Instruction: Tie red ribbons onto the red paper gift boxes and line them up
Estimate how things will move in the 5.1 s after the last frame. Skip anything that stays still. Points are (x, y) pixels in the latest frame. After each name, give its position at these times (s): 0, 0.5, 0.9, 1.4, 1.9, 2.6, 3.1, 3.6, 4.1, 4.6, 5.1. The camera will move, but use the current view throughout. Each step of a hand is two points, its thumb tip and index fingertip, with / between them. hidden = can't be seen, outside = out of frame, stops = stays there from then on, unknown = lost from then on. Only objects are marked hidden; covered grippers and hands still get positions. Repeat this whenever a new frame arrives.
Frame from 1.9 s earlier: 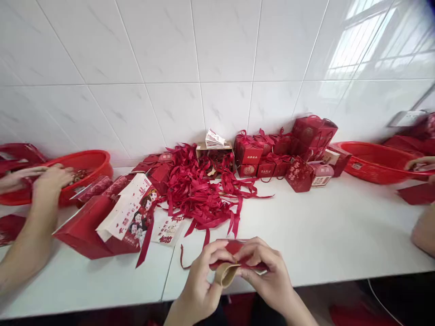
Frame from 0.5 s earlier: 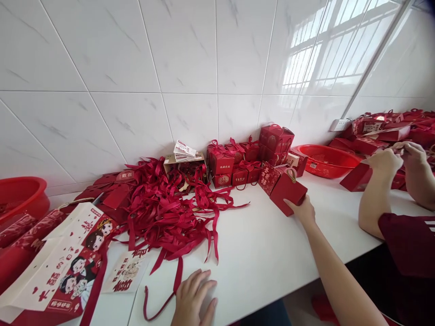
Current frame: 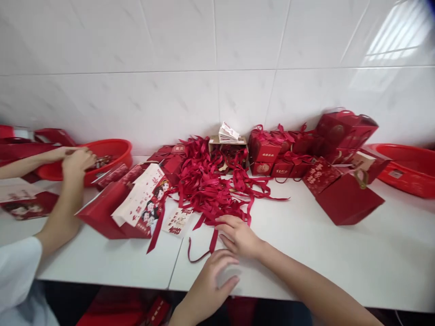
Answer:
cartoon couple gift box: (138, 210) (138, 210) (134, 212) (225, 245) (239, 251) (239, 252) (237, 235) stops
red ribbon strap: hidden hidden hidden hidden hidden (221, 179) (238, 169) (272, 286) (261, 319) (257, 308) (264, 298)
left hand: (234, 276)/(240, 265) (154, 240)/(149, 237) (138, 212)/(109, 203) (215, 241)/(190, 213) (229, 242)/(235, 239) (229, 243)/(235, 241) (228, 228)/(233, 225) (215, 236)/(222, 231) (252, 301)/(257, 303) (243, 284)/(249, 297) (226, 247)/(213, 225)
right hand: (221, 237)/(213, 231) (233, 212)/(230, 208) (228, 214)/(225, 214) (242, 240)/(243, 220) (252, 209)/(244, 229) (217, 182)/(218, 178) (241, 169)/(244, 169) (323, 286)/(324, 286) (257, 321)/outside (252, 290)/(242, 306) (265, 284)/(265, 293)

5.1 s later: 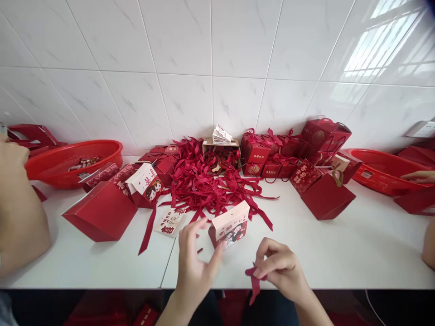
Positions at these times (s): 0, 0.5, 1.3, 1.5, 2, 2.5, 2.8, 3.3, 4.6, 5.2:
cartoon couple gift box: (229, 226) (238, 235) (239, 240) (239, 241) (240, 248) (248, 245) (236, 261) (243, 263) (241, 259) (245, 257)
red ribbon strap: (254, 282) (248, 239) (237, 238) (237, 241) (236, 245) (220, 250) (207, 261) (227, 281) (230, 280) (238, 262)
left hand: (220, 240)/(207, 219) (232, 228)/(233, 228) (231, 237)/(237, 235) (232, 238)/(238, 236) (243, 250)/(232, 232) (216, 250)/(215, 259) (209, 259)/(201, 247) (224, 269)/(231, 269) (233, 279)/(241, 278) (234, 271)/(241, 262)
right hand: (255, 270)/(255, 277) (249, 245)/(248, 249) (240, 242)/(239, 242) (240, 244)/(239, 243) (241, 239)/(249, 239) (249, 248)/(260, 249) (240, 278)/(249, 277) (242, 281)/(252, 277) (243, 279)/(258, 278) (244, 271)/(266, 262)

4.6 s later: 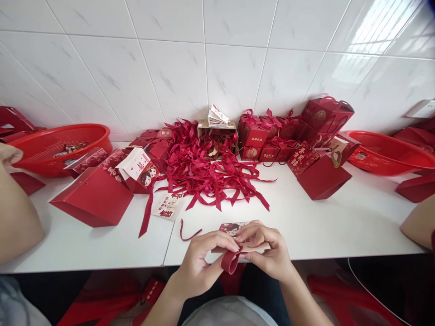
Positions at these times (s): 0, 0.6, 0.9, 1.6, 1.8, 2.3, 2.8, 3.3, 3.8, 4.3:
cartoon couple gift box: (239, 238) (244, 236) (248, 241) (309, 197) (293, 173) (291, 158) stops
red ribbon strap: (230, 262) (236, 244) (241, 231) (318, 179) (302, 156) (296, 145) stops
cartoon couple gift box: hidden hidden hidden (122, 197) (122, 197) (122, 197) (117, 194) (116, 198) (231, 233) (232, 236)
left hand: (231, 256)/(239, 255) (232, 249)/(239, 241) (234, 234)/(236, 233) (228, 235)/(229, 223) (226, 239)/(228, 223) (227, 240)/(230, 224) (126, 195)/(80, 194) (105, 200)/(73, 198) (216, 230)/(197, 212) (212, 220)/(207, 208)
right hand: (241, 256)/(255, 254) (241, 249)/(263, 239) (245, 243)/(260, 231) (304, 207)/(317, 209) (293, 179)/(301, 178) (287, 169)/(295, 166) (262, 189)/(265, 184) (264, 188)/(268, 182) (247, 229)/(249, 204) (245, 222)/(242, 225)

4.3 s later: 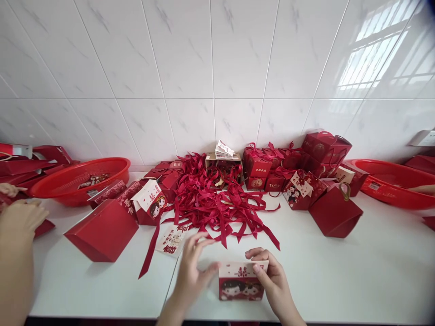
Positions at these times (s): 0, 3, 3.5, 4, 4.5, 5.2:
cartoon couple gift box: (241, 281) (244, 263) (244, 263) (244, 263) (245, 259) (247, 263)
red ribbon strap: hidden hidden hidden outside (263, 277) (251, 258)

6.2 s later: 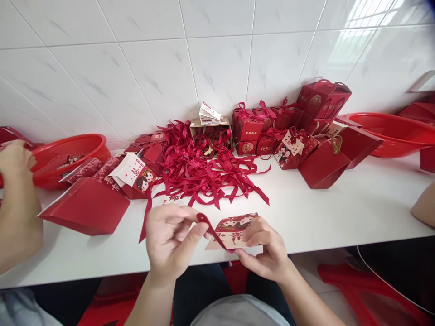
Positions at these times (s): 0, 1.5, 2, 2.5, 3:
cartoon couple gift box: (236, 232) (241, 234) (240, 233) (240, 239) (240, 243)
red ribbon strap: (212, 232) (229, 242) (229, 247) (235, 254) (236, 264)
left hand: (202, 224)/(190, 217) (233, 235)/(237, 234) (234, 243)/(240, 239) (232, 246)/(239, 247) (232, 252)/(241, 255)
right hand: (240, 247)/(248, 248) (244, 246)/(250, 246) (242, 246)/(248, 244) (242, 248)/(242, 236) (246, 252)/(239, 248)

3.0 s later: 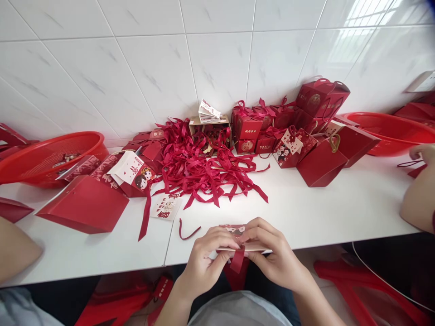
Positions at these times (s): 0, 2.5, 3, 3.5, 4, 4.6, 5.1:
cartoon couple gift box: (240, 240) (299, 170) stops
red ribbon strap: hidden hidden (184, 175) (187, 180) (223, 226) (218, 251) (213, 258)
left hand: (233, 249)/(242, 252) (161, 206)/(161, 205) (181, 169)/(178, 167) (180, 172)/(183, 172) (212, 228)/(222, 224) (213, 239)/(219, 237) (210, 245)/(211, 247)

